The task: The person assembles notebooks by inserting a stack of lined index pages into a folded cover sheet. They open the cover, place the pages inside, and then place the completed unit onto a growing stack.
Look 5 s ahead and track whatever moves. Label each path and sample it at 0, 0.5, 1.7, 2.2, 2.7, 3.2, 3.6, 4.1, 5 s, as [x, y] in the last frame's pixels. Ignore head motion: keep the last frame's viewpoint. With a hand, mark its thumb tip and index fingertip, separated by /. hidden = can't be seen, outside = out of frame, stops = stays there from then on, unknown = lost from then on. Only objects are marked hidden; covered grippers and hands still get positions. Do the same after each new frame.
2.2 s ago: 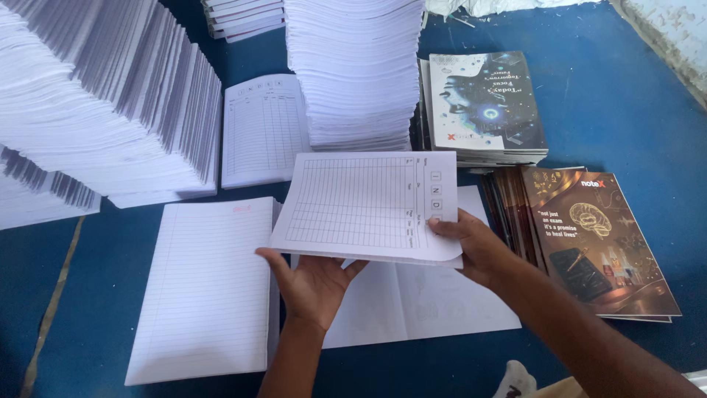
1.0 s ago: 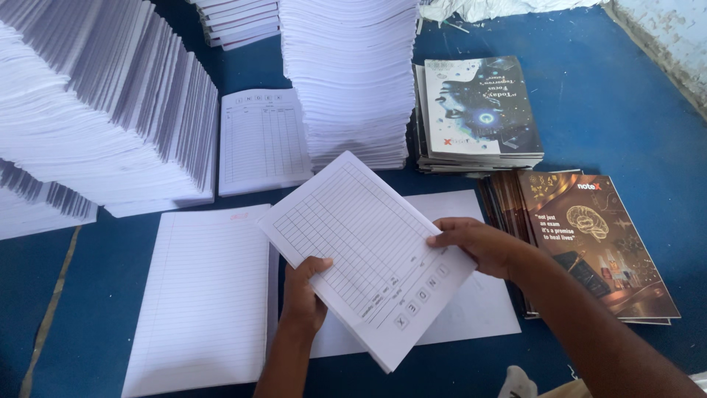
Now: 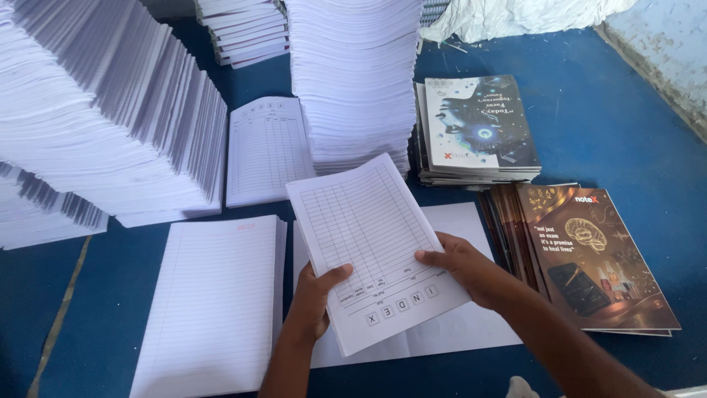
bundle of pages with INDEX front sheet: [373, 252] [366, 250] [381, 232] [383, 189] outside outside outside outside outside
left hand: [349, 268]/[346, 253] [335, 265]/[340, 249] [280, 248]/[321, 237] [304, 257]/[335, 248] [306, 256]/[330, 250] [313, 256]/[334, 254] [319, 256]/[340, 252] [327, 255]/[347, 254] [340, 255]/[357, 255]
right hand: [416, 255]/[414, 244] [432, 268]/[416, 258] [413, 280]/[424, 265] [429, 238]/[429, 218] [444, 51]/[442, 47] outside outside outside outside

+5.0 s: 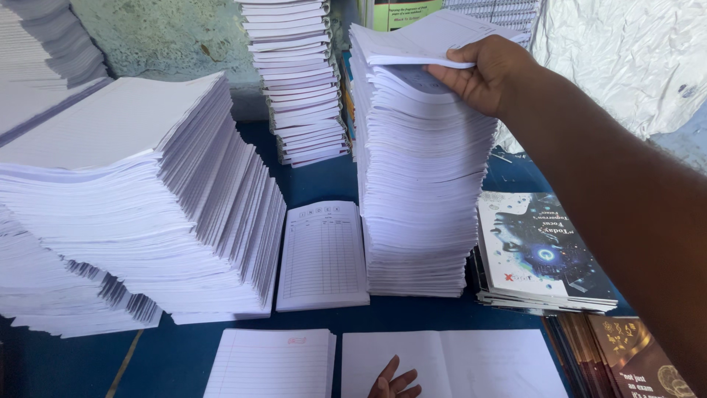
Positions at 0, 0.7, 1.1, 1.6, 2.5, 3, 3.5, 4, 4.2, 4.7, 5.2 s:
bundle of pages with INDEX front sheet: [433, 39] [430, 54] [436, 50] [432, 60] [432, 60] [432, 60] [432, 60] [432, 60] [432, 60] [432, 60] hidden
folded white INDEX cover sheet: [446, 370] [446, 370] [446, 370] [446, 370] [446, 370] [446, 370] [446, 370] [446, 370] [446, 370] outside outside
left hand: [382, 363]/[396, 358] [381, 365]/[395, 360] [380, 366]/[392, 360] [380, 364]/[390, 358] [396, 372]/[392, 360] [401, 377]/[396, 361] outside/[406, 369] outside/[391, 373] outside/[396, 376] [435, 365]/[422, 334] [432, 347]/[423, 322]
right hand: [456, 48]/[448, 56] [474, 62]/[478, 76] [481, 75]/[499, 101] [490, 175]/[515, 201] [466, 378]/[483, 372] outside/[453, 394] outside/[455, 394] outside/[456, 397] outside stops

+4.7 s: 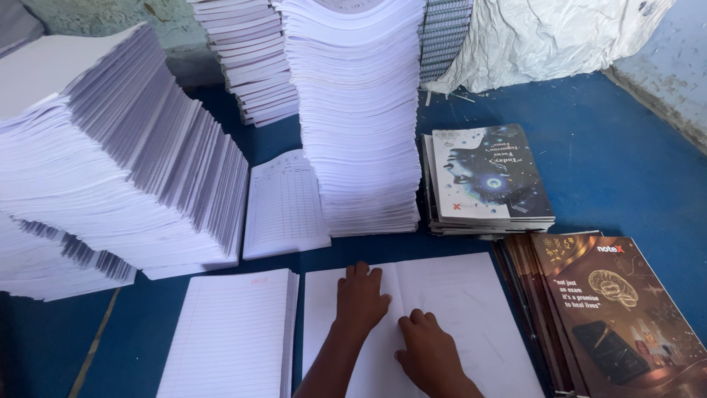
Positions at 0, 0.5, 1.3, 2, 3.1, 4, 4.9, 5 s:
left hand: [387, 300]/[377, 274] [386, 284]/[379, 264] [388, 286]/[380, 261] [387, 288]/[379, 262] [390, 287]/[380, 260] [372, 270]/[376, 256] [357, 268]/[359, 272] [361, 266]/[361, 266]

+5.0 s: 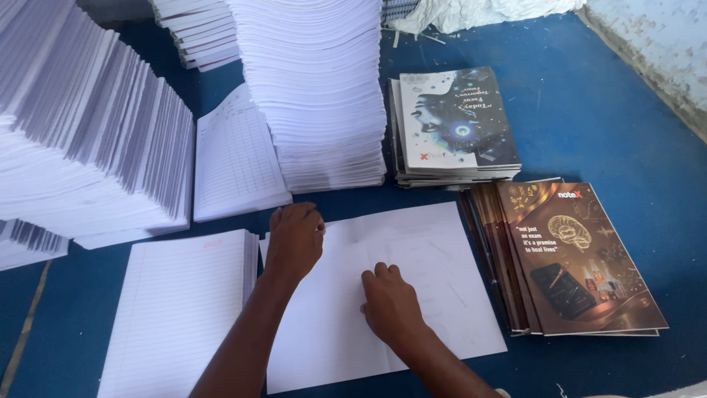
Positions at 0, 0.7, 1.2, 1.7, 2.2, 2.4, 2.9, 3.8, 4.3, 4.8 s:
left hand: [322, 226]/[322, 226] [289, 244]/[271, 227] [288, 286]/[260, 265] [304, 328]/[286, 291] [307, 329]/[280, 285] [306, 329]/[281, 286] [306, 331]/[280, 297] stops
right hand: [367, 310]/[371, 292] [365, 307]/[371, 289] [366, 307]/[370, 284] [366, 305]/[370, 290] [366, 312]/[368, 277] [365, 323]/[368, 278] [359, 339]/[368, 279] [348, 324]/[355, 301] [339, 329]/[351, 305] [251, 283]/[270, 272]

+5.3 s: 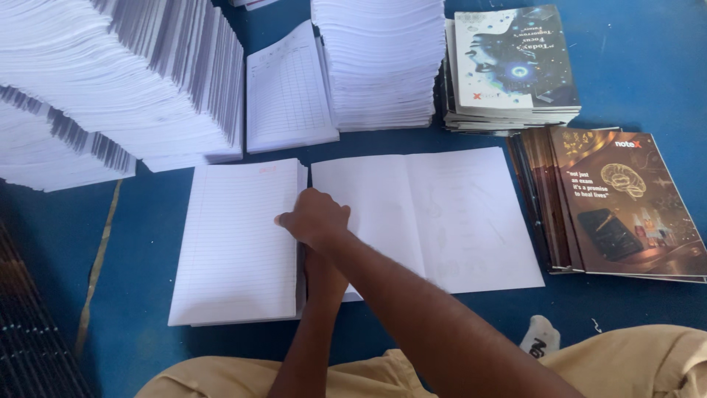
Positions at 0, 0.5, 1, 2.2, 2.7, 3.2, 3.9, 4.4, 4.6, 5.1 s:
folded white INDEX cover sheet: [415, 223] [416, 221] [409, 221] [409, 222] [408, 227] [376, 229] [382, 225] [388, 224] stops
bundle of lined pages: [239, 240] [233, 238] [240, 234] [291, 184] [388, 199] [426, 215] [443, 217] [451, 216] stops
left hand: [357, 244]/[336, 221] [356, 242]/[338, 223] [355, 241]/[340, 225] [350, 243]/[340, 226] [351, 245]/[328, 226] [336, 253]/[321, 220] [325, 243]/[301, 214] stops
right hand: [278, 222]/[300, 220] [275, 224]/[294, 221] [285, 206]/[301, 199] [324, 169]/[320, 157] [423, 186]/[422, 177] [460, 205]/[460, 192] [476, 207]/[478, 195] [483, 204]/[484, 192] stops

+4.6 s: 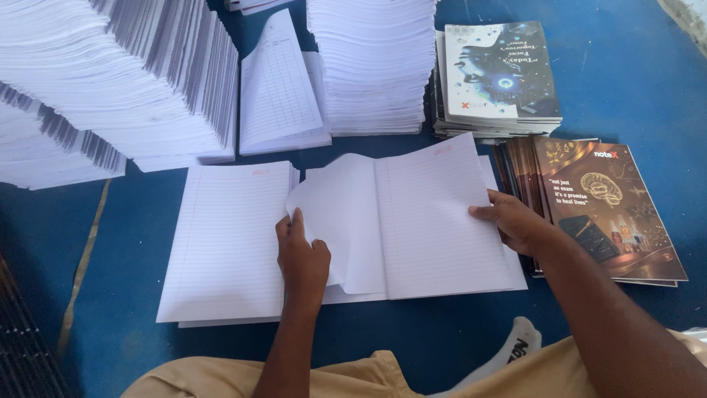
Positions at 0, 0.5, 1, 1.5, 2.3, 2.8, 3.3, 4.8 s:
folded white INDEX cover sheet: [380, 227] [384, 225] [384, 225] [381, 223] [382, 224] [382, 222] [415, 222] [423, 193]
bundle of lined pages: [440, 220] [443, 219] [443, 220] [438, 222] [440, 223] [445, 222] [465, 222] [423, 193]
left hand: [315, 242]/[294, 211] [314, 241]/[292, 211] [318, 231]/[300, 206] [340, 223]/[337, 203] [337, 219]/[328, 220] [378, 234]/[329, 220] [367, 223]/[376, 228] [371, 208]/[380, 206]
right hand: [470, 208]/[474, 196] [473, 208]/[476, 199] [471, 209]/[475, 203] [468, 210]/[472, 209] [470, 211]/[471, 210] [474, 210]/[474, 208] [474, 210]/[474, 207] [458, 191]/[454, 179]

